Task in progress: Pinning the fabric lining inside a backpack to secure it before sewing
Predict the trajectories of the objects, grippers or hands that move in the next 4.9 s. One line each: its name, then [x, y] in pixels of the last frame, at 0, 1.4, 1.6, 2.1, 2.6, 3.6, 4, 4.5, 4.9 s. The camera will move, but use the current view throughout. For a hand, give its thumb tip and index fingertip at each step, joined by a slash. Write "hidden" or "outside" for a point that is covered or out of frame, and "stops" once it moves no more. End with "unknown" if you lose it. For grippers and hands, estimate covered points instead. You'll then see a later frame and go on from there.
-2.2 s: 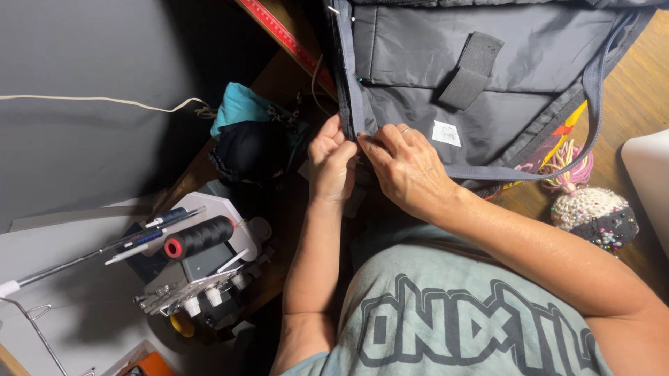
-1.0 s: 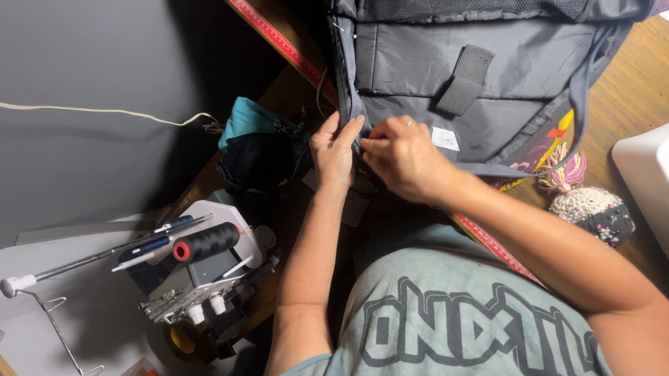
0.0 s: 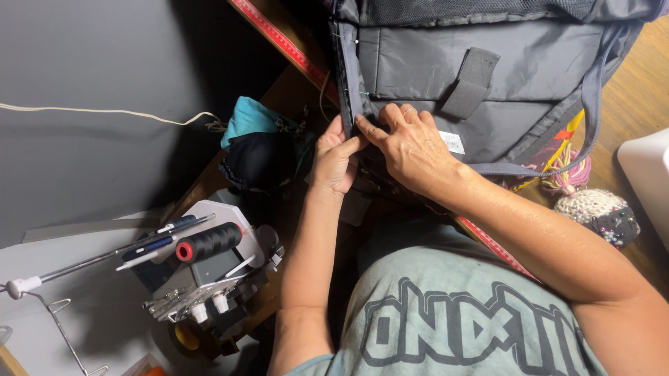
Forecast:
backpack with gray lining: [476, 92] [441, 108] [460, 113] [469, 109] [477, 102] stops
left hand: [372, 136]/[359, 105] [370, 136]/[358, 112] [371, 138]/[361, 119] [375, 139]/[369, 112] [377, 134]/[369, 110] [372, 125]/[368, 110] [375, 127]/[370, 114] [375, 127]/[375, 117] [379, 123]/[370, 112]
right hand: [382, 141]/[360, 119] [587, 237]/[609, 234] [586, 236]/[612, 242] [446, 149]/[464, 150] [379, 106]/[396, 111] [375, 111]/[396, 120] [386, 106]/[402, 114] [390, 107]/[404, 113] [384, 111]/[394, 116]

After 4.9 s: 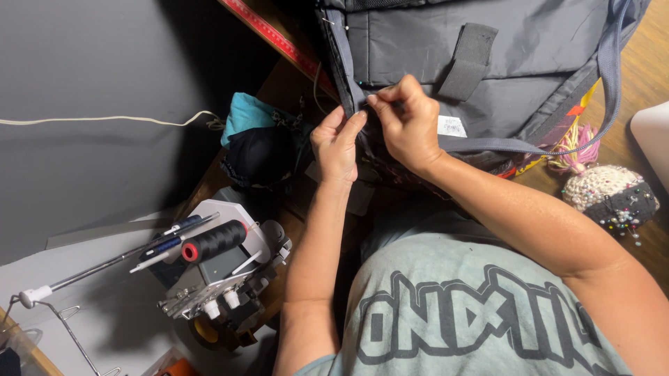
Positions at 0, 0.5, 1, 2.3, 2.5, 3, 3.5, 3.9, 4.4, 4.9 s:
backpack with gray lining: [470, 78] [469, 77] [435, 79] [465, 91] [466, 92] [475, 82] stops
left hand: [370, 109]/[359, 98] [368, 107]/[358, 97] [360, 112]/[350, 122] [368, 115]/[366, 109] [367, 117]/[367, 109] [366, 114]/[364, 102] stops
right hand: [372, 97]/[382, 101] [361, 111]/[365, 115] [580, 147]/[591, 140] [609, 207]/[644, 192] [614, 203]/[638, 198] [390, 94]/[407, 95] [377, 90]/[389, 95] [368, 101]/[377, 107] [374, 103]/[377, 109] [383, 91]/[391, 89]

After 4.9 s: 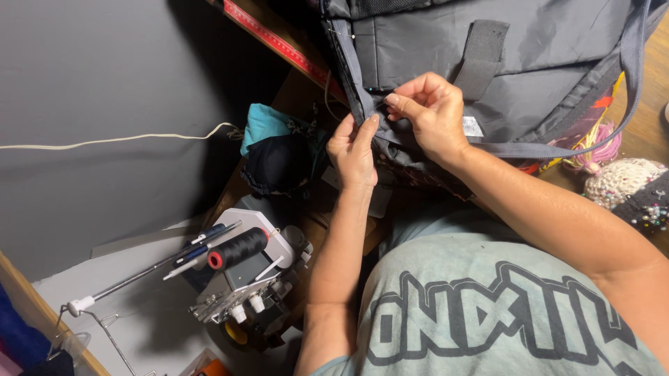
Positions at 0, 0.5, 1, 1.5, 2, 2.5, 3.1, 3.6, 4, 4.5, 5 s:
backpack with gray lining: [481, 78] [480, 81] [481, 80] [471, 79] [435, 74] [430, 74] [433, 81] [438, 85] [451, 80] [463, 83] [466, 89]
crocheted pincushion with yarn tassel: [628, 189] [628, 189] [628, 189] [628, 189] [628, 189] [628, 189] [628, 189] [602, 135] [504, 48] [519, 43] [519, 43]
left hand: [378, 115]/[368, 106] [378, 114]/[368, 104] [377, 116]/[368, 106] [372, 119]/[366, 113] [369, 120]/[368, 108] [368, 121]/[367, 109] [368, 122]/[366, 114] [369, 123]/[367, 120] [368, 127]/[369, 119] [372, 127]/[372, 125] [370, 127]/[372, 128]
right hand: [387, 98]/[396, 94] [377, 115]/[381, 124] [377, 120]/[383, 120] [382, 110]/[386, 111] outside outside [647, 222]/outside [552, 184]/[626, 105] [466, 96]/[544, 2] [488, 73]/[510, 68] [504, 65]/[539, 71]

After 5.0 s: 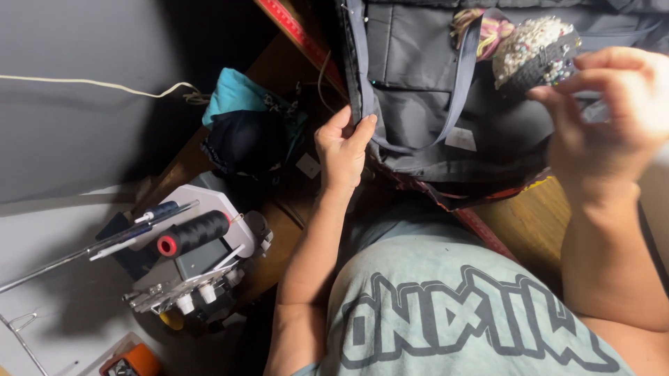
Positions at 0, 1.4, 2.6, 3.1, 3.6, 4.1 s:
left hand: [373, 116]/[374, 117] [375, 121]/[356, 94] [376, 118]/[359, 91] [375, 120]/[367, 105] [368, 115]/[368, 105] [371, 114]/[371, 102]
right hand: [536, 77]/[570, 90] [386, 112]/[386, 111] [390, 114]/[385, 111] [381, 110]/[381, 104] [376, 112]/[376, 102] [375, 115]/[375, 102]

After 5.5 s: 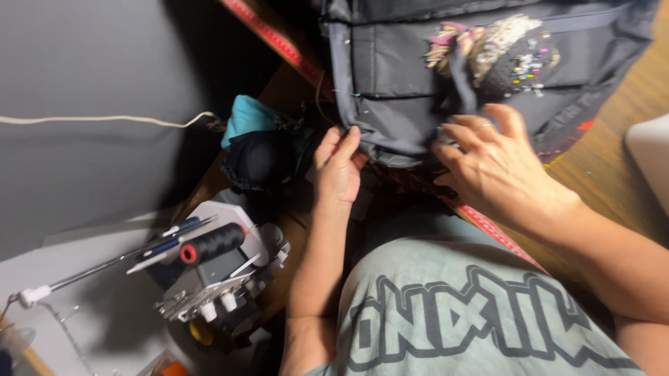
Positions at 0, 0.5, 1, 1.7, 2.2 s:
backpack with gray lining: [465, 84] [459, 85] [457, 85] [467, 69] [445, 42]
crocheted pincushion with yarn tassel: [512, 55] [506, 62] [479, 12] [387, 76] [387, 76]
left hand: [357, 129]/[355, 128] [364, 135]/[358, 148] [364, 137]/[358, 151] [376, 144]/[370, 144] [326, 70]/[320, 71]
right hand: [438, 179]/[438, 148] [496, 108]/[521, 34] [441, 86]/[493, 26] [519, 97]/[530, 96] [491, 97]/[496, 88]

